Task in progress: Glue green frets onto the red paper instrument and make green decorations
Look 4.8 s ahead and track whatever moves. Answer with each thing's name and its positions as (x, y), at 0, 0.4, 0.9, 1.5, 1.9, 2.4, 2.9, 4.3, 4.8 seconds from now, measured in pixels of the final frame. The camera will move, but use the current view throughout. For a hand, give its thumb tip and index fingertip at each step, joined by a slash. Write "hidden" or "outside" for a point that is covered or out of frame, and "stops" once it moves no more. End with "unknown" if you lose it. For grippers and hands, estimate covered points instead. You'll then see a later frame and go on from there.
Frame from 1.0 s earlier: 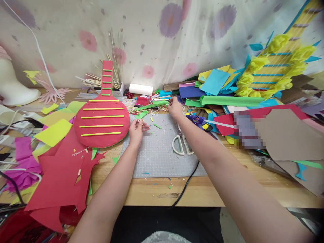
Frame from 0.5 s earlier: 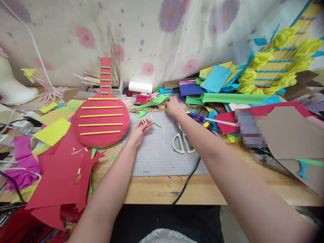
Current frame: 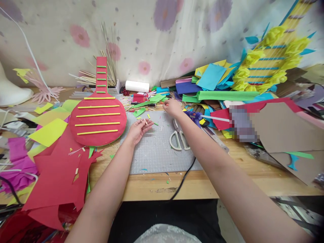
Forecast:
bunch of short wooden stick pieces: (144, 122) (152, 126) (155, 125) (152, 124) (144, 121) (145, 122) (145, 123) (151, 131) (148, 127)
left hand: (146, 120)/(149, 120) (155, 125)/(157, 125) (158, 125)/(159, 125) (155, 125)/(156, 122) (146, 121)/(147, 119) (146, 121)/(147, 119) (147, 122)/(148, 120) (157, 131)/(158, 130) (154, 129)/(154, 127)
right hand: (164, 105)/(163, 106) (159, 119)/(156, 121) (156, 122)/(153, 124) (163, 93)/(161, 92) (170, 105)/(168, 101) (169, 107)/(167, 106) (173, 106)/(170, 105) (159, 129)/(155, 129) (163, 122)/(164, 127)

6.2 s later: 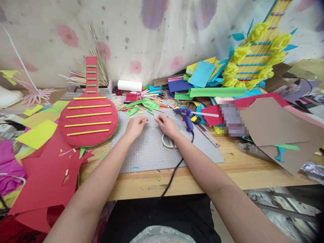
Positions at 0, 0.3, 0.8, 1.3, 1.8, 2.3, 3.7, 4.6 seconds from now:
left hand: (147, 123)/(149, 122) (146, 126)/(148, 128) (146, 126)/(147, 126) (146, 127)/(146, 119) (132, 118)/(131, 120) (126, 115)/(126, 126) (129, 123)/(132, 116) (134, 122)/(135, 113)
right hand: (156, 119)/(158, 123) (158, 117)/(161, 122) (157, 117)/(161, 123) (157, 117)/(161, 125) (157, 119)/(158, 121) (154, 123)/(152, 114) (136, 111)/(134, 111) unknown

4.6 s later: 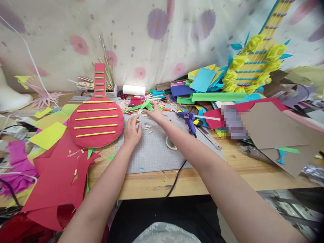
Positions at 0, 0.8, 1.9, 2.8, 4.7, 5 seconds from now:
small green paper sheet: hidden (152, 108) (161, 116) (132, 122) (145, 135) (145, 135)

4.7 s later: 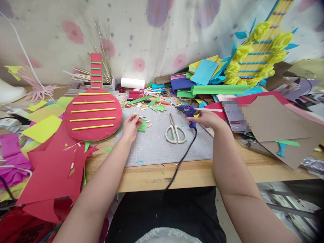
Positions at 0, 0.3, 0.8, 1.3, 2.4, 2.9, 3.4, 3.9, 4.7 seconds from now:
blue hot glue gun: (189, 111) (189, 107) (170, 119) (169, 119) (170, 118) (170, 118) (186, 110) stops
short wooden stick piece: (136, 116) (138, 117) (145, 121) (146, 122) (146, 123) (147, 123) (142, 117) (145, 116) (147, 120)
left hand: (140, 115)/(138, 115) (139, 115)/(139, 113) (146, 121)/(147, 119) (148, 121)/(149, 120) (149, 121)/(149, 121) (149, 122)/(149, 122) (143, 117)/(144, 115) (144, 115)/(144, 114) (145, 119)/(144, 116)
right hand: (186, 119)/(193, 120) (183, 110)/(185, 113) (166, 123)/(169, 128) (164, 123)/(168, 130) (164, 122)/(170, 127) (164, 122)/(170, 128) (178, 112)/(180, 115) (181, 122)/(190, 121) (147, 120)/(148, 123)

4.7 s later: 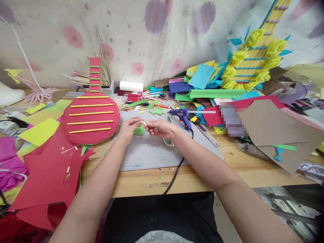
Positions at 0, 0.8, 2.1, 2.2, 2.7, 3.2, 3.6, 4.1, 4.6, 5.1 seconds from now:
small green paper sheet: (140, 130) (140, 130) (150, 109) (152, 107) (149, 114) (148, 113) (143, 120) (145, 116) stops
short wooden stick piece: (144, 124) (154, 117) (155, 106) (157, 104) (153, 113) (153, 112) (152, 113) hidden hidden hidden
left hand: (143, 122)/(142, 120) (136, 121)/(131, 126) (143, 120)/(144, 116) (137, 116)/(137, 115) (138, 117)/(139, 124) (148, 120)/(147, 121) (146, 121)/(145, 122) (145, 124)/(147, 124) (149, 123)/(148, 123) (146, 122)/(145, 122)
right hand: (144, 123)/(145, 126) (153, 118)/(154, 120) (156, 107)/(156, 109) (156, 105)/(157, 108) (153, 115)/(153, 118) (155, 113)/(154, 115) (152, 116)/(153, 119) (148, 125)/(150, 127) (148, 126)/(149, 128) (145, 123)/(153, 121)

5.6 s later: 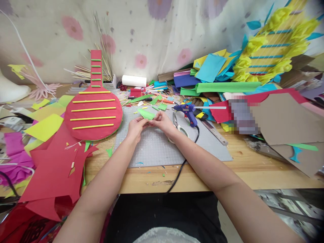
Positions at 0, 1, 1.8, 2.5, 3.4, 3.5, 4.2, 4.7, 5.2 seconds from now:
small green paper sheet: (147, 114) (145, 113) (151, 107) (150, 108) (153, 109) stops
right hand: (147, 121)/(156, 117) (151, 119)/(159, 116) (150, 117)/(154, 113) (148, 122)/(153, 114) (148, 121)/(155, 114) (148, 122)/(154, 113) (153, 114)/(155, 116) (152, 115)/(155, 116) (152, 117)/(156, 119)

